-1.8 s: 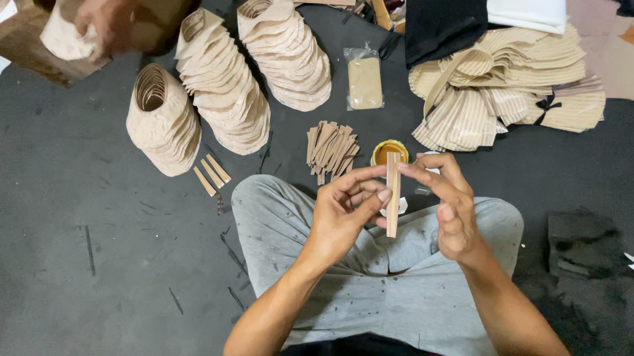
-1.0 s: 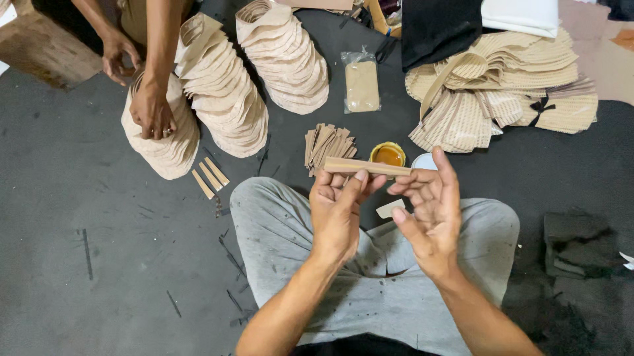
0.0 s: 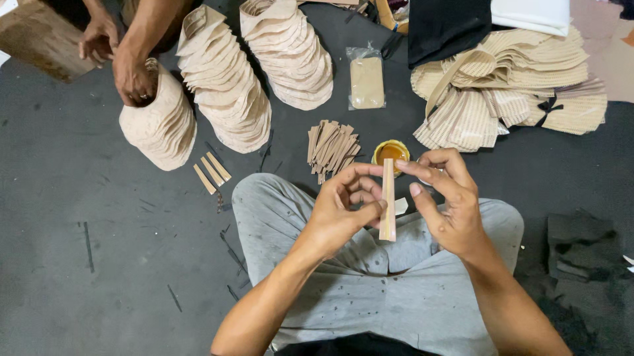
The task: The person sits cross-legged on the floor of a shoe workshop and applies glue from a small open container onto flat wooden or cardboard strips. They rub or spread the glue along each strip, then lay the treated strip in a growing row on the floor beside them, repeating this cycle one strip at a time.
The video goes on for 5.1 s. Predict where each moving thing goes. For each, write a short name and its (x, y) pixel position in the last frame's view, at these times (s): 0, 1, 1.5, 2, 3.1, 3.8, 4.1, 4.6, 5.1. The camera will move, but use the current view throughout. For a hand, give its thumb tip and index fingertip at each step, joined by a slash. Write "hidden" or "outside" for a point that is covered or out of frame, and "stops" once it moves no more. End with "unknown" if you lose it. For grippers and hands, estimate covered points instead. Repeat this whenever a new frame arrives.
flat tan strip: (387, 200) (365, 175) (196, 166) (197, 183) stops
flat tan strip: hidden hidden hidden hidden hidden hidden (352, 144) (392, 200) (386, 192)
left hand: (385, 207)/(386, 175) (358, 177)/(358, 148) (196, 167)/(190, 161) (194, 178)/(195, 181) (321, 138)/(319, 137) (319, 134)/(315, 135) (349, 146)/(349, 139) (387, 210)/(388, 171) (377, 199)/(379, 162)
right hand: (415, 187)/(404, 163) (415, 212)/(385, 214) (452, 193)/(442, 173) (468, 189)/(470, 163) (410, 175)/(395, 156) (409, 169)/(402, 164) (417, 175)/(408, 166) (464, 190)/(405, 167) (455, 233)/(396, 200)

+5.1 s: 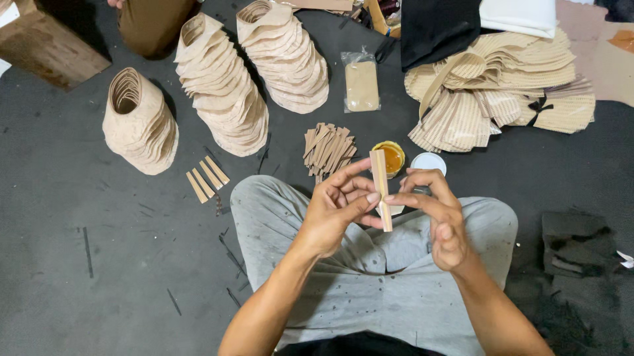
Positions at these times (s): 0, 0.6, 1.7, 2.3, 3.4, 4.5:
flat tan strip: (381, 191) (363, 170) (369, 192) (366, 187) (375, 188) (182, 191)
left hand: (373, 198)/(374, 162) (356, 179)/(350, 160) (368, 203)/(370, 181) (364, 197)/(363, 172) (374, 203)/(372, 165) (188, 193)/(177, 187)
right hand: (449, 227)/(391, 198) (422, 226)/(412, 189) (403, 159)/(397, 135) (411, 172)/(402, 167) (432, 209)/(385, 187) (433, 177)/(422, 159)

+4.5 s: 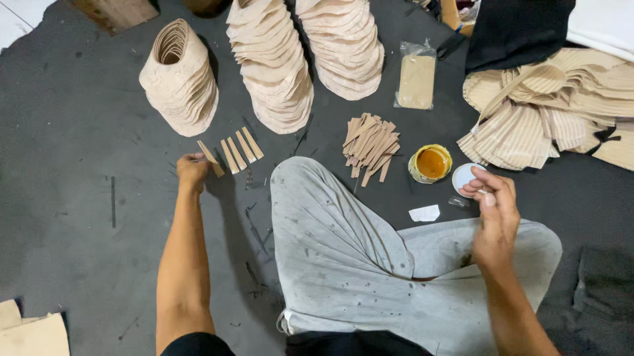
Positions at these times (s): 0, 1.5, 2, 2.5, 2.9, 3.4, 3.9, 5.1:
flat tan strip: (211, 158) (226, 161) stops
flat tan strip: hidden hidden hidden (395, 157) (399, 167) (401, 168) (419, 181) (400, 161)
left hand: (214, 161)/(205, 152) (359, 118)/(355, 115) (370, 124)/(361, 113) (392, 161)/(390, 148) (395, 172)/(397, 160) (394, 174)/(397, 158) (413, 186)/(417, 160) (399, 165)/(397, 156)
right hand: (486, 193)/(476, 172) (437, 195)/(445, 175) (434, 195)/(445, 172) (417, 186)/(429, 162) (417, 189)/(424, 171) (424, 187)/(434, 173) (502, 181)/(448, 161) (443, 202)/(455, 167)

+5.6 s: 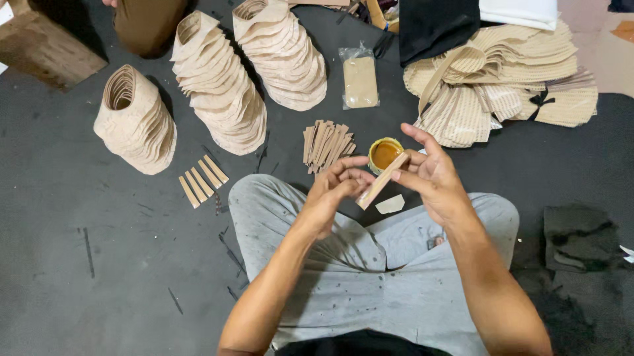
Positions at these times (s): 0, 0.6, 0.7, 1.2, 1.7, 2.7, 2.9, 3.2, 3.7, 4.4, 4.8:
flat tan strip: (382, 180) (370, 184) (365, 182) (367, 180) (366, 181) (363, 172) (358, 168) (291, 139) (183, 196) (186, 197) hidden
left hand: (359, 183)/(365, 162) (364, 189)/(367, 172) (359, 187)/(362, 168) (359, 185)/(361, 163) (359, 186)/(360, 160) (354, 176)/(356, 150) (350, 172)/(351, 149) (283, 145)/(279, 130) (182, 195)/(174, 191) (171, 198)/(164, 195) (279, 134)/(279, 125)
right hand: (393, 177)/(401, 128) (395, 159)/(390, 134) (402, 162)/(389, 143) (403, 169)/(390, 157) (401, 172)/(388, 156) (405, 199)/(376, 188) (405, 202)/(377, 191) (417, 195)/(392, 180) (413, 183)/(403, 158) (421, 183)/(415, 157) (405, 178)/(399, 150)

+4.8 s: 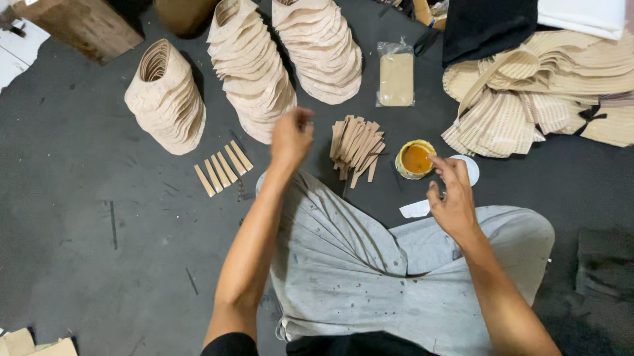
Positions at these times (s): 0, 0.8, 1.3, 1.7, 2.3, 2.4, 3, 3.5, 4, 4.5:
flat tan strip: hidden hidden (364, 129) (381, 136) (404, 172) (407, 174) (401, 162) (386, 149) (412, 171) (407, 185)
left hand: (307, 127)/(308, 117) (370, 149)/(360, 148) (365, 139)/(360, 133) (380, 141)/(380, 138) (401, 179)/(401, 154) (402, 181)/(403, 155) (394, 168)/(396, 144) (383, 157)/(380, 141) (398, 179)/(397, 154) (398, 194)/(400, 172)
right hand: (434, 185)/(431, 155) (432, 174)/(424, 150) (431, 175)/(414, 160) (433, 176)/(424, 170) (435, 172)/(422, 144) (434, 172)/(418, 142) (439, 188)/(413, 168) (431, 188)/(422, 174) (425, 161)/(447, 120) (408, 171)/(420, 131)

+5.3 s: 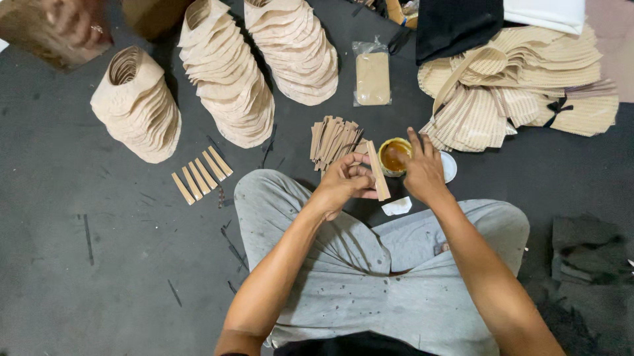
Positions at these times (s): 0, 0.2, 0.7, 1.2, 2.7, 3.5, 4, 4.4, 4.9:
flat tan strip: (377, 171) (376, 171) (383, 173) (379, 166) (175, 191) stops
left hand: (371, 181)/(374, 163) (370, 180)/(370, 159) (378, 184)/(377, 155) (373, 176)/(373, 149) (179, 190)/(161, 186) (221, 139)/(218, 124) (327, 132)/(321, 129) (327, 134)/(325, 130) (328, 137)/(322, 131)
right hand: (412, 170)/(397, 156) (413, 168)/(402, 158) (408, 169)/(387, 144) (408, 180)/(384, 165) (426, 173)/(418, 146) (425, 173)/(421, 148) (419, 181)/(417, 156) stops

